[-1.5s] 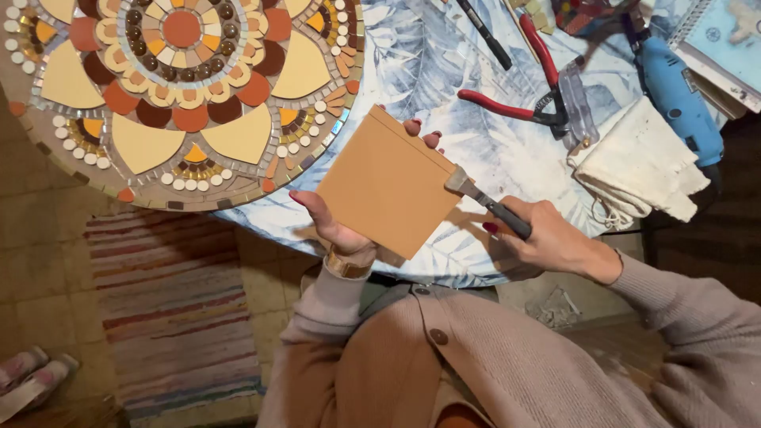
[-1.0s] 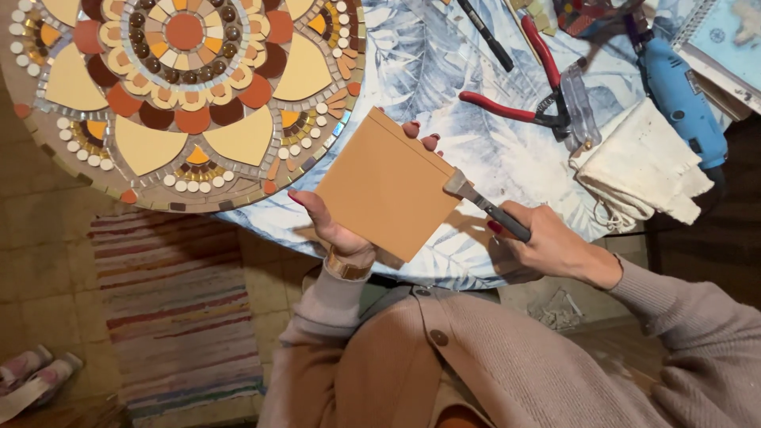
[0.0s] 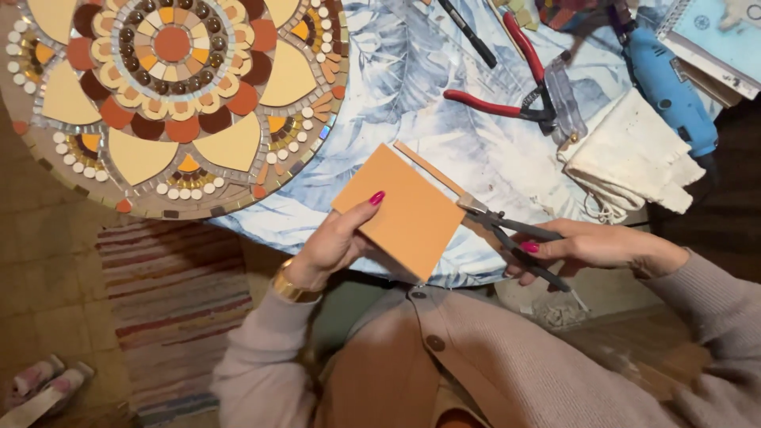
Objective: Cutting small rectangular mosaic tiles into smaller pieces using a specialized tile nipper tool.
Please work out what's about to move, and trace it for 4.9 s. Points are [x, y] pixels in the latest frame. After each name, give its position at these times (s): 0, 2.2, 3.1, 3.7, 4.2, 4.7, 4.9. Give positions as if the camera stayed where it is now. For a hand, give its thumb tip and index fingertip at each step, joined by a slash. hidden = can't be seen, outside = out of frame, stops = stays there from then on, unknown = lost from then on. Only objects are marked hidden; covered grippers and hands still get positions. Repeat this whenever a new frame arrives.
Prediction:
thin orange tile strip: [433, 172] [441, 152] [433, 203] [364, 225] [326, 213] [309, 219] [303, 222]
black-handled tile pliers: [511, 235] [615, 55] [612, 89] [610, 111] stops
left hand: [373, 204]/[392, 194] outside [408, 212]/[411, 204] [357, 238]/[363, 220] [323, 242]/[328, 228] [312, 252]/[314, 255] [307, 259]/[311, 262]
right hand: [533, 251]/[517, 268] [624, 82]/[653, 52] [566, 42]/[563, 20] [439, 138]/[431, 122] [319, 231]/[323, 222] [306, 217]/[320, 240] [298, 224]/[314, 245]

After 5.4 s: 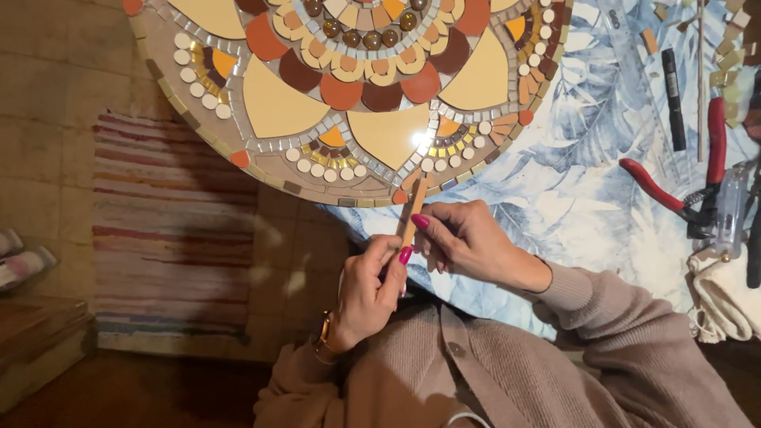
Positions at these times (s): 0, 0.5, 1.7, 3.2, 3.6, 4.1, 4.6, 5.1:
left hand: [403, 255]/[407, 257] [401, 249]/[408, 248] [400, 245]/[407, 246] [400, 247]/[408, 246] [399, 247]/[407, 246] [401, 247]/[408, 245] [402, 247]/[409, 245] [412, 250]/[419, 237]
right hand: [419, 218]/[425, 249] [420, 212]/[426, 243] [441, 207]/[436, 205] [440, 214]/[432, 216] [440, 214]/[432, 215] [442, 212]/[431, 212] [448, 210]/[432, 205] [452, 217]/[443, 201]

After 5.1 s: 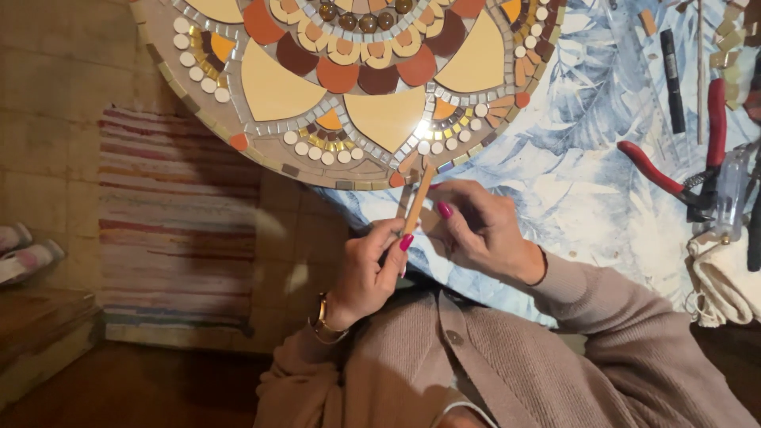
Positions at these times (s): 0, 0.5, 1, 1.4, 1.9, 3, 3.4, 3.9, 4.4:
thin orange tile strip: [417, 204] [572, 255] [660, 288] [661, 287] [640, 279] [626, 274] [615, 259] [617, 271] [622, 271]
clear-handled glass cutter: [732, 191] [732, 191] [732, 191] [732, 191] [732, 191] [732, 191] [732, 191] [754, 187] hidden
left hand: [404, 238]/[411, 225] [553, 291]/[566, 251] [656, 327]/[662, 274] [651, 320]/[699, 274] [622, 301]/[660, 262] [604, 299]/[623, 256] [593, 282]/[614, 239] [593, 289]/[620, 252] [587, 294]/[626, 258]
right hand: [442, 204]/[433, 188] [585, 246]/[585, 227] [672, 273]/[688, 255] [660, 271]/[679, 255] [639, 270]/[657, 260] [634, 270]/[655, 258] [687, 257]/[722, 238] outside outside

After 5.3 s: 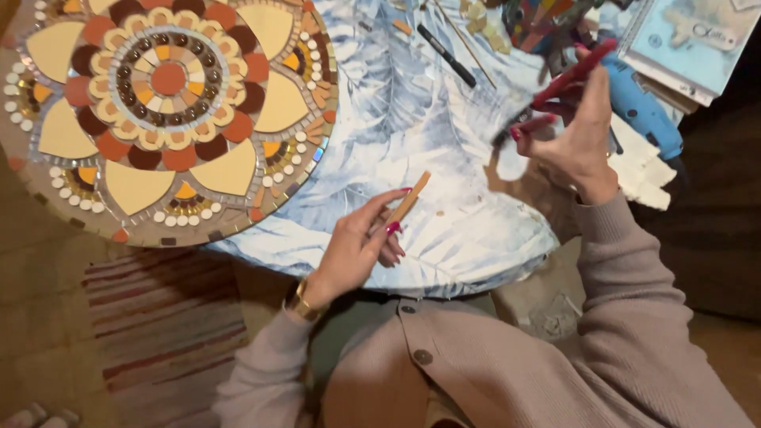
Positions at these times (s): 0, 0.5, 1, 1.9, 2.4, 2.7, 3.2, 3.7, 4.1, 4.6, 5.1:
thin orange tile strip: [408, 201] [420, 193] [404, 172] [404, 192] stops
red-handled tile nippers: [541, 107] [532, 144] [504, 188] [469, 166] [468, 172] [466, 173] stops
left hand: [390, 228]/[406, 189] [395, 211]/[419, 186] [374, 188]/[405, 162] [380, 206]/[415, 184] [379, 207]/[416, 185] stops
right hand: [513, 128]/[571, 46] [602, 232]/[645, 104] [492, 235]/[533, 163] [514, 173]/[483, 149] [513, 176]/[479, 154] [514, 179]/[477, 158] [511, 179]/[476, 161] [512, 176]/[474, 159] [515, 175]/[477, 159] [513, 177]/[475, 163] [503, 180]/[474, 166]

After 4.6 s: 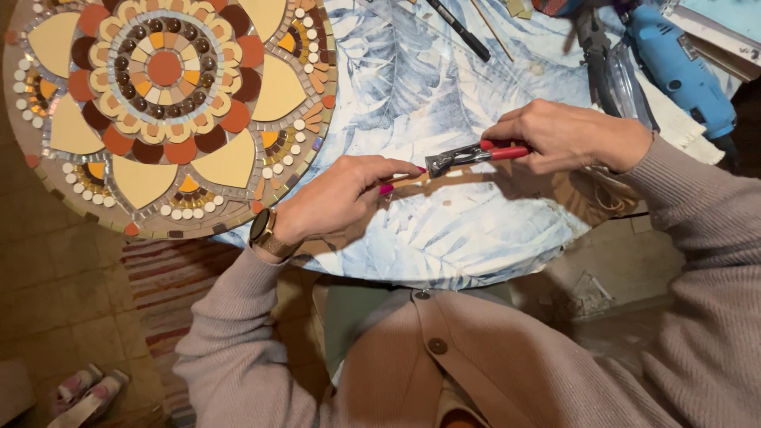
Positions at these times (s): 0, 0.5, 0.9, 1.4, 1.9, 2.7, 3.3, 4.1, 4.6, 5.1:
right hand: [529, 152]/[487, 136] [518, 155]/[486, 140] [515, 157]/[482, 138] [515, 157]/[481, 139] [513, 159]/[494, 154] [512, 162]/[495, 155] [509, 169]/[498, 160] [508, 169]/[488, 160] stops

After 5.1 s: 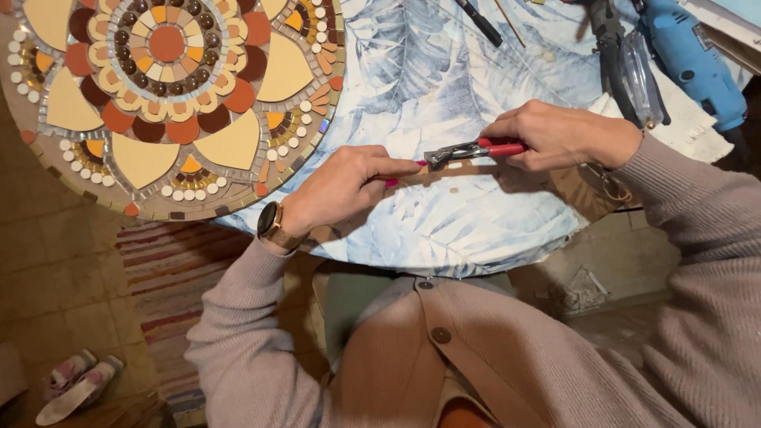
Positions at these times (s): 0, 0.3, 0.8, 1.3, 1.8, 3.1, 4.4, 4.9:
thin orange tile strip: [403, 172] [403, 172] [405, 173] [404, 173] [400, 174] [402, 176] hidden [469, 83]
red-handled tile nippers: [474, 150] [474, 151] [474, 149] [473, 149] [471, 150] [473, 152] [511, 99] [573, 93]
left hand: [385, 183]/[418, 168] [383, 183]/[416, 169] [383, 182]/[421, 168] [384, 183]/[419, 167] [385, 183]/[417, 167] [384, 184]/[419, 169] [428, 172]/[438, 145] [502, 175]/[507, 153]
right hand: [517, 160]/[495, 150] [518, 159]/[495, 150] [518, 159]/[497, 150] [517, 159]/[505, 152] [513, 158]/[499, 151] [514, 162]/[499, 154] [539, 122]/[524, 100] [569, 136]/[555, 118]

